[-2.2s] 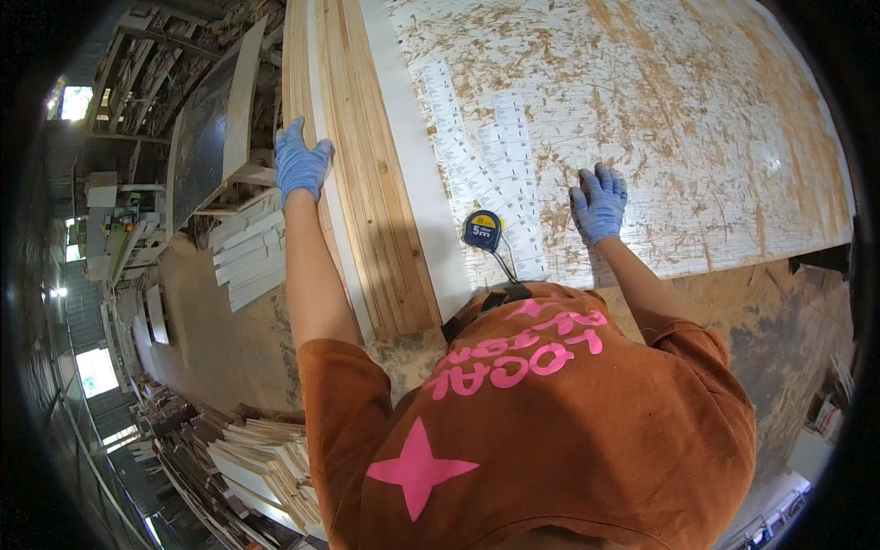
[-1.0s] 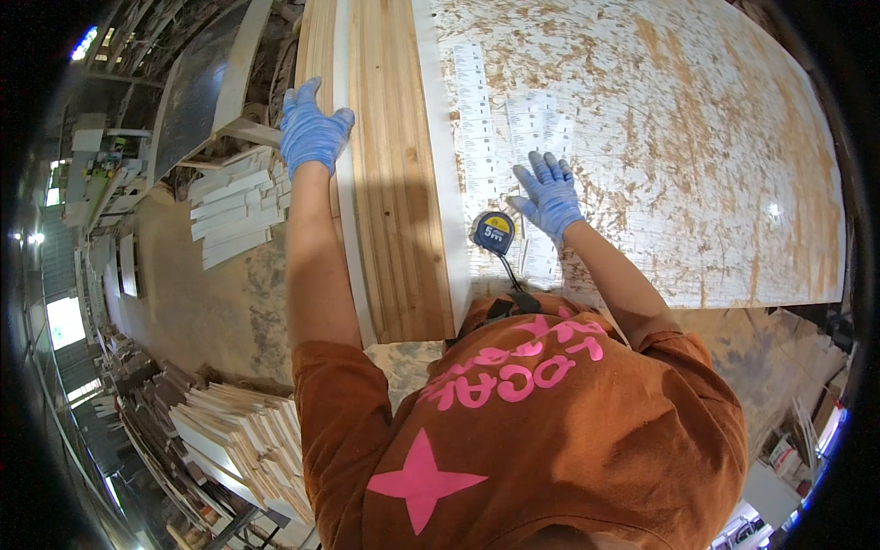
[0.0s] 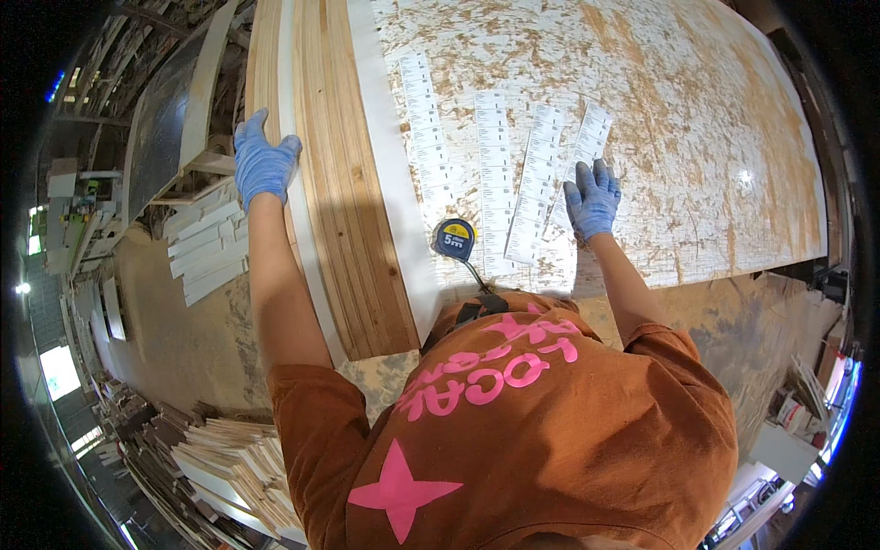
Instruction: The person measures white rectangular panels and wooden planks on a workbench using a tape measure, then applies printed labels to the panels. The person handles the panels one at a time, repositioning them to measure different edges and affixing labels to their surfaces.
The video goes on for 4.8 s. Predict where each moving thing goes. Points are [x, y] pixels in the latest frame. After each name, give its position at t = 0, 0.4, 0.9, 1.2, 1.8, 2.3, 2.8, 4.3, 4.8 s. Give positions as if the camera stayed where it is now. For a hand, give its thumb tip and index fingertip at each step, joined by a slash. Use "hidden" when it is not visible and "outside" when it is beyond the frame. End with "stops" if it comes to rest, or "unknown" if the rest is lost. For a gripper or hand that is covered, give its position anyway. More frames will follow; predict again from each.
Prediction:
white printed label strip: [533, 183] [533, 183] [545, 152] stops
white printed label strip: [583, 158] [588, 155] [578, 133] stops
right hand: [568, 187]/[582, 166] [550, 192]/[573, 168] [547, 168]/[556, 140] [550, 182]/[555, 164] [617, 178]/[630, 168] stops

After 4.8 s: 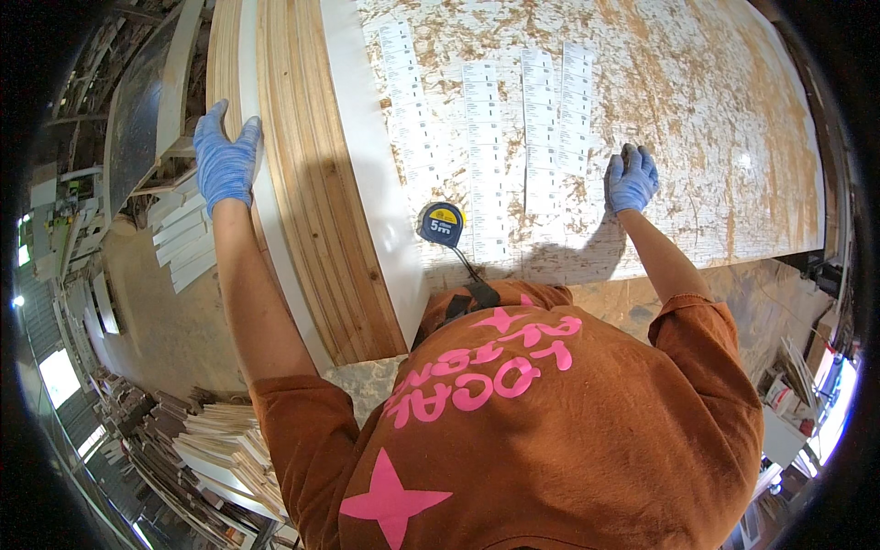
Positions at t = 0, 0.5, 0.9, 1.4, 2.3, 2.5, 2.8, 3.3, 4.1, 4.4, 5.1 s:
white printed label strip: [406, 100] [406, 100] [406, 100] [406, 100] [406, 100] [406, 100] [408, 100] [719, 95] [618, 163] [637, 185] [624, 168]
bunch of white rectangular panels: [239, 137] [238, 137] [238, 136] [239, 136] [251, 138] [249, 140] [248, 138] [251, 129] [239, 121] stops
right hand: [615, 158]/[628, 147] [616, 158]/[629, 147] [616, 158]/[629, 147] [616, 159]/[628, 147] [526, 147]/[531, 125] [436, 179]/[433, 150] [437, 149]/[444, 142] [718, 122]/[719, 120] [611, 250]/[611, 239] [603, 247]/[610, 225] [598, 229]/[603, 211]

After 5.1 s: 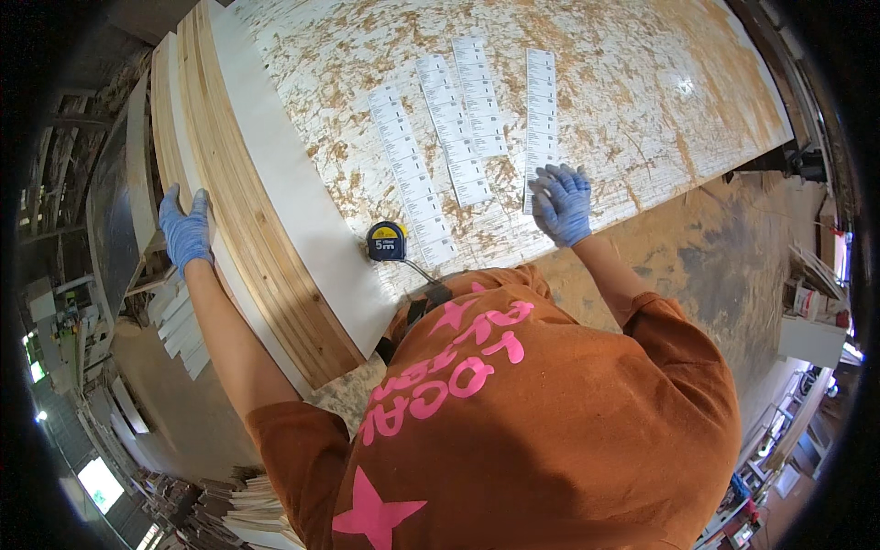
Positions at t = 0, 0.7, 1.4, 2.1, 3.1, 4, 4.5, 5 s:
blue and yellow tape measure: [386, 242] [383, 244] [412, 232] [412, 250] [425, 234] [439, 227] [474, 231] [470, 241]
bunch of white rectangular panels: [191, 203] [199, 209] [204, 205] [216, 195] [243, 209] [246, 212] stops
left hand: [199, 192]/[174, 185] [203, 191]/[176, 186] [207, 191]/[177, 185] [211, 192]/[172, 192] [211, 258]/[195, 251] [226, 231]/[200, 217] [266, 267]/[243, 250] [278, 276]/[256, 256]
right hand: [540, 199]/[539, 179] [391, 261]/[367, 235] [419, 249]/[393, 226] [414, 265]/[393, 238] [415, 249]/[415, 216] [422, 242]/[431, 210] [460, 231]/[481, 203] [356, 325]/[371, 274]

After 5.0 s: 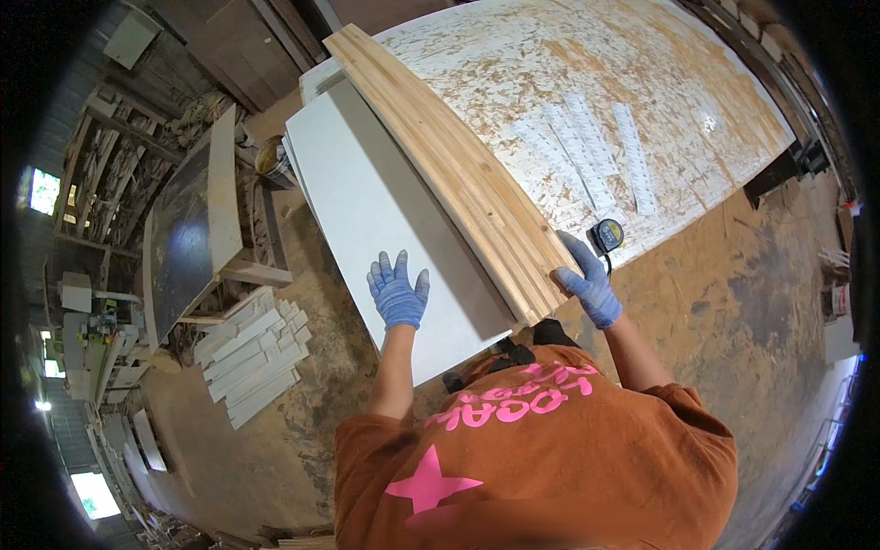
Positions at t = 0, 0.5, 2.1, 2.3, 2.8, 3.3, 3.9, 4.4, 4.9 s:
right hand: [559, 268]/[557, 237] [558, 267]/[555, 237] [564, 263]/[556, 237] [566, 262]/[557, 238] [571, 254]/[561, 238] [569, 251]/[561, 237] [560, 259]/[551, 244] [562, 256]/[552, 244] [602, 258]/[572, 246]

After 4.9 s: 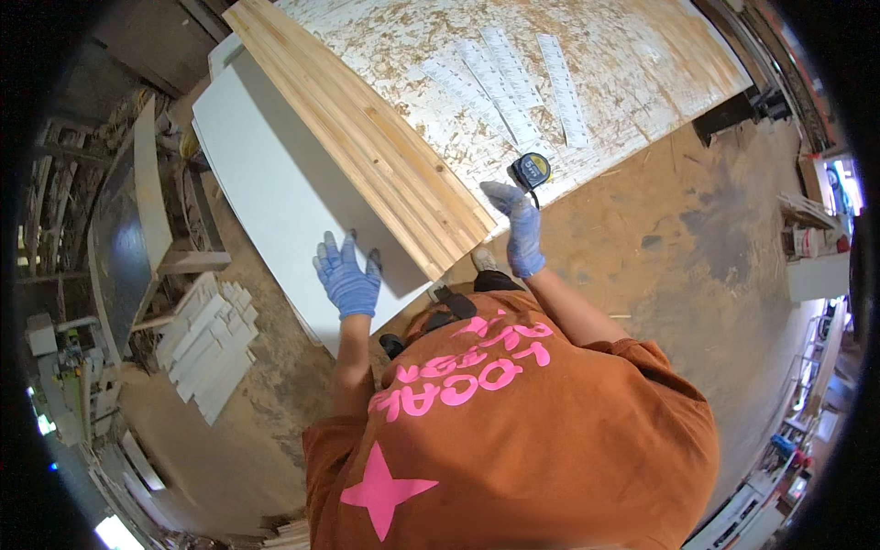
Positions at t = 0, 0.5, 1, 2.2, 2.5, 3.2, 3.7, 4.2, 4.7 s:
white printed label strip: [499, 92] [499, 92] [497, 92] [471, 94] [449, 113] [437, 136] stops
left hand: [374, 252]/[348, 233] [351, 236]/[320, 229] [331, 246]/[306, 234] [322, 255]/[305, 242] [330, 241]/[308, 236] [332, 237]/[308, 234] stops
right hand: [520, 197]/[488, 187] [552, 159]/[557, 148] [515, 144]/[518, 125] [500, 125]/[506, 108] [466, 135]/[466, 113] [454, 139]/[450, 121] [428, 140]/[429, 130] [441, 134]/[436, 133] [443, 138]/[434, 135]

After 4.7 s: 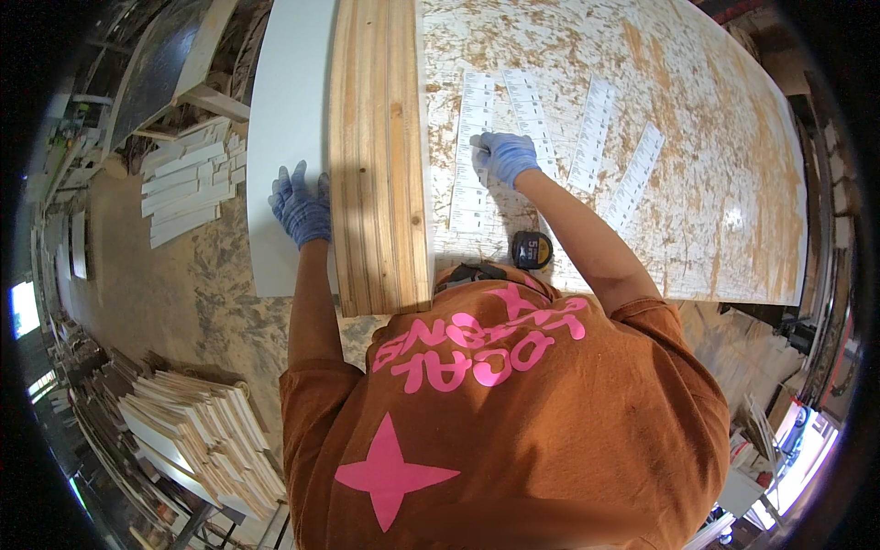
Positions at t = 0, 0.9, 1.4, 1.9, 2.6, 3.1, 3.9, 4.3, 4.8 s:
blue and yellow tape measure: [531, 249] [531, 249] [531, 249] [531, 249] [531, 249] [531, 249] [527, 261] [438, 332] [368, 346]
left hand: [323, 178]/[302, 165] [321, 178]/[300, 166] [320, 179]/[300, 165] [318, 181]/[300, 167] [326, 178]/[303, 164] [329, 170]/[306, 158] [344, 184]/[329, 163] [332, 277]/[324, 239] [321, 277]/[317, 238]
right hand: [483, 155]/[479, 145] [473, 174]/[465, 158] [471, 184]/[464, 161] [458, 194]/[462, 159] [457, 189]/[464, 164] [527, 210]/[529, 190] [511, 263]/[539, 233] [447, 314]/[459, 298] [384, 325]/[385, 316]

